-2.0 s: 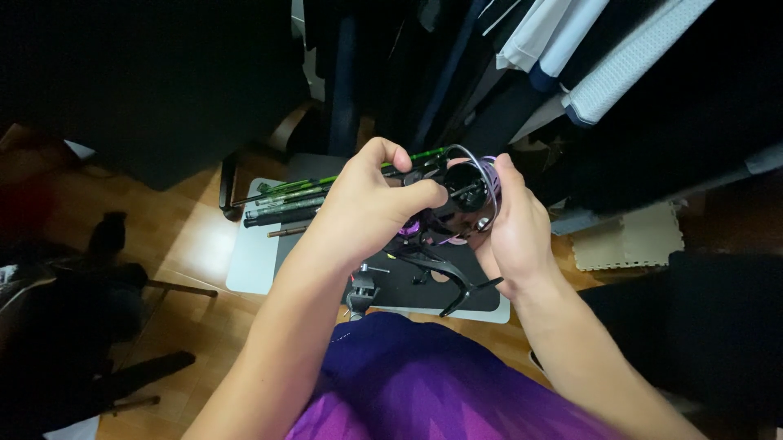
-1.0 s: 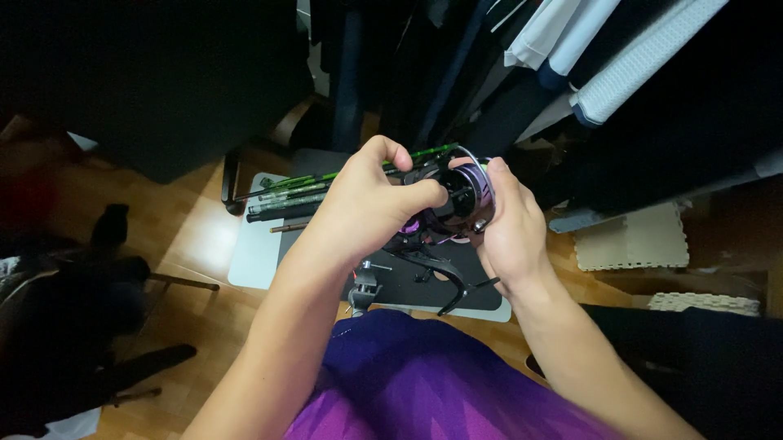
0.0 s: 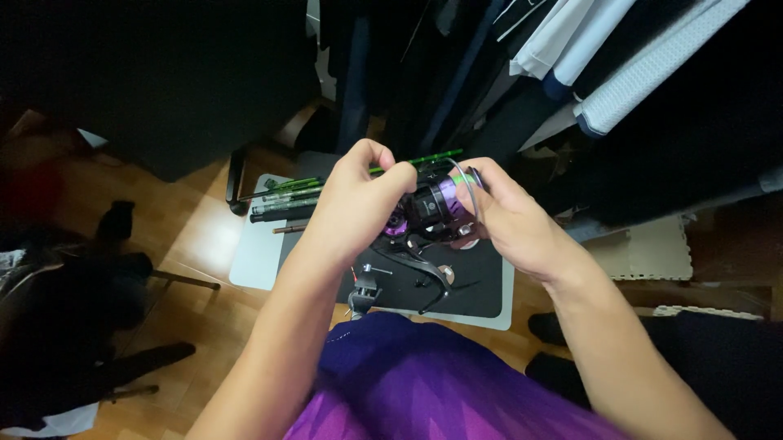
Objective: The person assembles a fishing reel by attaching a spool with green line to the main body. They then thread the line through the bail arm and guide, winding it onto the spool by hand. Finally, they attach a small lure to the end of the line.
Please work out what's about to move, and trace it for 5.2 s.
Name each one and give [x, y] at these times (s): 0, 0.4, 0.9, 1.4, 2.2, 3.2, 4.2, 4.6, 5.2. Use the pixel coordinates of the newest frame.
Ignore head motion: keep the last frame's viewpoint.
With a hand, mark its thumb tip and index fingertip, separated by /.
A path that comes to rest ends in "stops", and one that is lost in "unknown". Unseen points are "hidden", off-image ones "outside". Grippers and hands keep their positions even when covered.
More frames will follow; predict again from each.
black and purple spinning reel: [418, 214] [407, 210] [424, 206] [427, 209] [427, 180] [413, 209] [411, 214] [404, 210] [406, 217]
purple spool with green line: [460, 187] [455, 183] [475, 169] [472, 171] [473, 177] [464, 183] [459, 187] [452, 188] [450, 192]
left hand: [409, 175]/[393, 174] [402, 166]/[402, 169] [424, 174]/[396, 148] [433, 176]/[388, 146] [448, 192]/[404, 151] [414, 164]/[403, 169] [411, 172]/[411, 179] [395, 164]/[401, 173] [399, 173]/[399, 179]
right hand: [470, 183]/[447, 177] [454, 197]/[450, 166] [494, 155]/[458, 149] [488, 167]/[444, 151] [493, 170]/[451, 161] [479, 186]/[463, 164] [472, 191]/[450, 171] [465, 190]/[445, 174] [460, 193]/[439, 178]

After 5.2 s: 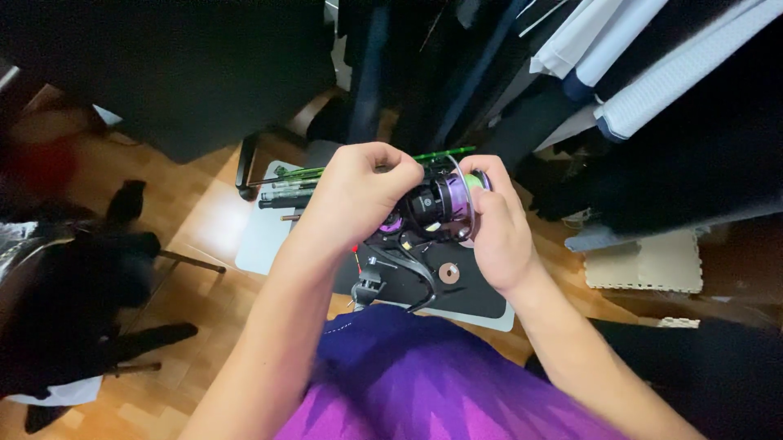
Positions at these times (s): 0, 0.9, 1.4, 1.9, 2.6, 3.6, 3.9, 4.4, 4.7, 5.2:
black and purple spinning reel: [421, 211] [438, 187] [473, 148] [470, 133] [426, 167] [410, 206] [408, 207] [392, 206] [399, 233] [398, 223]
purple spool with green line: [466, 189] [493, 139] [522, 110] [524, 107] [484, 137] [429, 182] [426, 183] [408, 184] [423, 219] [420, 207]
left hand: [417, 167]/[415, 173] [432, 153]/[446, 155] [470, 137]/[460, 108] [487, 147]/[458, 101] [424, 149]/[446, 131] [411, 174]/[432, 180] [406, 188]/[428, 186] [383, 185]/[408, 183] [416, 226]/[407, 224] [411, 212]/[413, 210]
right hand: [476, 190]/[456, 174] [508, 140]/[482, 122] [548, 104]/[503, 81] [548, 105]/[500, 96] [502, 141]/[484, 111] [443, 192]/[432, 164] [437, 188]/[438, 150] [435, 200]/[429, 207] [438, 200]/[440, 209] [444, 221]/[444, 233]

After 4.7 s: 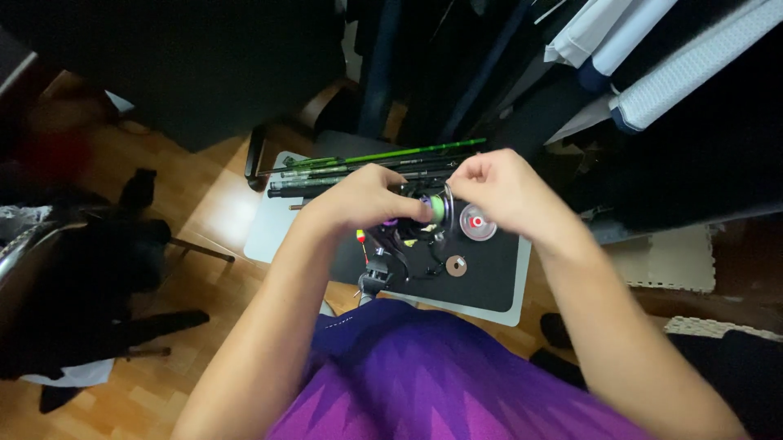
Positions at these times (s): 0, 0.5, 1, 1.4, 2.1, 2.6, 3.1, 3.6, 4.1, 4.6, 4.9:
black and purple spinning reel: [410, 222] [409, 212] [415, 254] [404, 233] [400, 236] [405, 241] [401, 223] [408, 238] [406, 246] [385, 214] [369, 162]
purple spool with green line: [434, 209] [431, 197] [445, 248] [426, 218] [423, 224] [423, 232] [421, 208] [428, 227] [425, 248] [399, 205] [380, 145]
left hand: [427, 215]/[417, 214] [422, 201]/[424, 199] [430, 253]/[429, 248] [419, 221]/[412, 220] [415, 233]/[415, 217] [419, 239]/[405, 231] [415, 215]/[409, 210] [418, 243]/[422, 221] [414, 264]/[408, 237] [397, 229]/[384, 192] [382, 173]/[372, 143]
right hand: [449, 190]/[451, 199] [455, 211]/[455, 223] [442, 227]/[450, 236] [443, 214]/[439, 215] [444, 238]/[450, 244] [437, 222]/[434, 225] [446, 224]/[439, 220] [445, 231]/[443, 236] [437, 231]/[435, 234] [437, 226]/[436, 224] [448, 260]/[444, 267]

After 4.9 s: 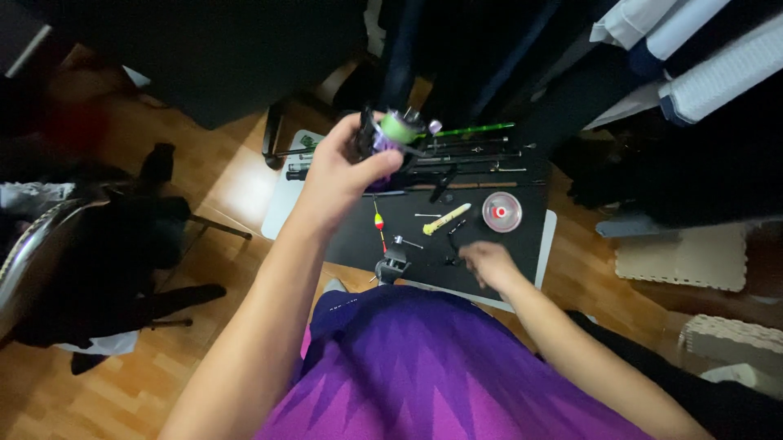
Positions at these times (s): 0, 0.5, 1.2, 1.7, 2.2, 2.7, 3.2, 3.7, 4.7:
black and purple spinning reel: [384, 147] [395, 131] [398, 158] [388, 149] [398, 148] stops
purple spool with green line: [396, 128] [408, 112] [410, 137] [397, 128] [408, 127] stops
left hand: [398, 159]/[387, 125] [408, 144]/[402, 111] [408, 159]/[408, 135] [394, 149]/[395, 131] [405, 149]/[407, 131] [395, 151]/[395, 129] [396, 149]/[396, 128] stops
right hand: [463, 246]/[459, 253] [460, 273]/[461, 277] [449, 261]/[467, 247] [463, 278]/[484, 270] [467, 275]/[486, 263] [448, 255]/[467, 215] [436, 250]/[448, 225] [438, 242]/[448, 224] [440, 236]/[444, 217]

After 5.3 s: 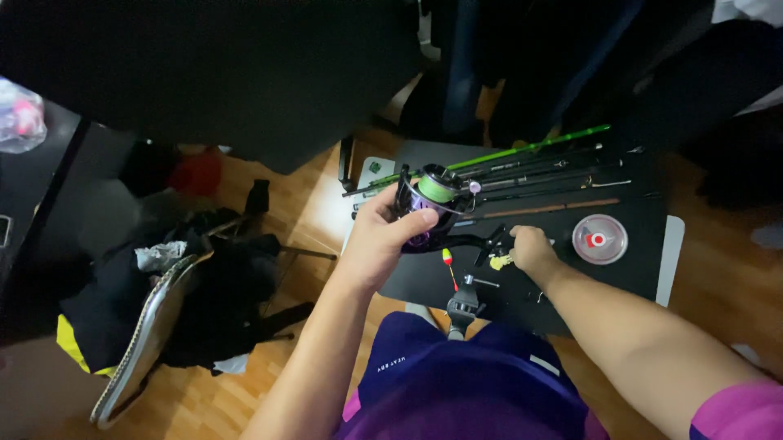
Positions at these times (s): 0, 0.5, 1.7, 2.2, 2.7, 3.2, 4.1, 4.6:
black and purple spinning reel: [427, 211] [430, 212] [436, 221] [446, 268] [464, 293] [493, 319] [487, 307] [484, 293]
purple spool with green line: [436, 187] [439, 188] [448, 194] [458, 239] [482, 270] [519, 299] [513, 291] [513, 291]
black round drag knob: hidden hidden [534, 231] [606, 217] [561, 234] [553, 268] [558, 271] [551, 258]
left hand: [432, 215]/[436, 189] [436, 215]/[440, 189] [445, 223]/[448, 198] [452, 270]/[456, 240] [476, 310]/[478, 263] [515, 352]/[510, 285] [508, 339]/[504, 288] [509, 323]/[481, 251]
right hand: [513, 249]/[510, 231] [506, 256]/[508, 244] [538, 219]/[529, 217] [632, 193]/[580, 222] [598, 231]/[550, 204] [580, 276]/[541, 227] [576, 279]/[551, 222] [556, 264]/[543, 223]

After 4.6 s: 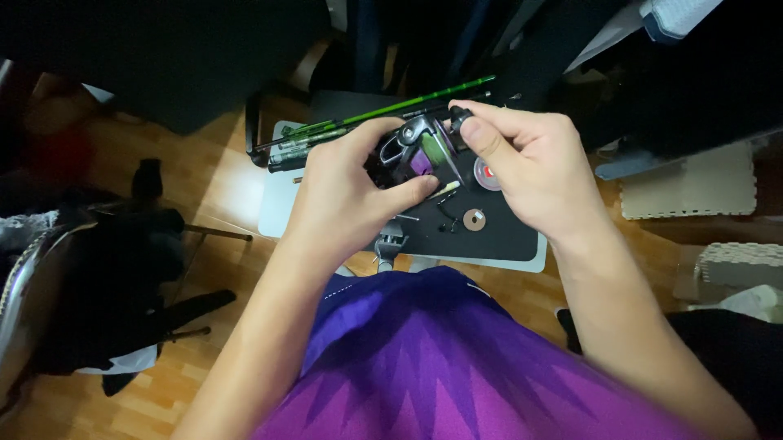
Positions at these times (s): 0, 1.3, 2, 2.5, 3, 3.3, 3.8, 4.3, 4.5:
black and purple spinning reel: [411, 161] [430, 175] [398, 186] [392, 193] stops
purple spool with green line: [434, 155] [452, 169] [424, 166] [415, 175] [406, 179] [409, 182] stops
black round drag knob: [461, 121] [474, 157] [445, 163] [434, 170] [424, 174] [428, 175] stops
left hand: [433, 183]/[405, 126] [445, 199]/[428, 140] [412, 190]/[415, 173] [404, 199]/[408, 179] [392, 203]/[394, 187] [396, 205]/[398, 189] [401, 206]/[403, 192] [404, 202]/[405, 192] [400, 197]/[403, 187]
right hand: [466, 128]/[454, 105] [485, 163]/[470, 146] [456, 163]/[446, 152] [445, 174]/[434, 154] [436, 185]/[425, 160] [433, 171]/[434, 178] [432, 169]/[441, 189] [440, 166]/[447, 177] [444, 182]/[430, 154]

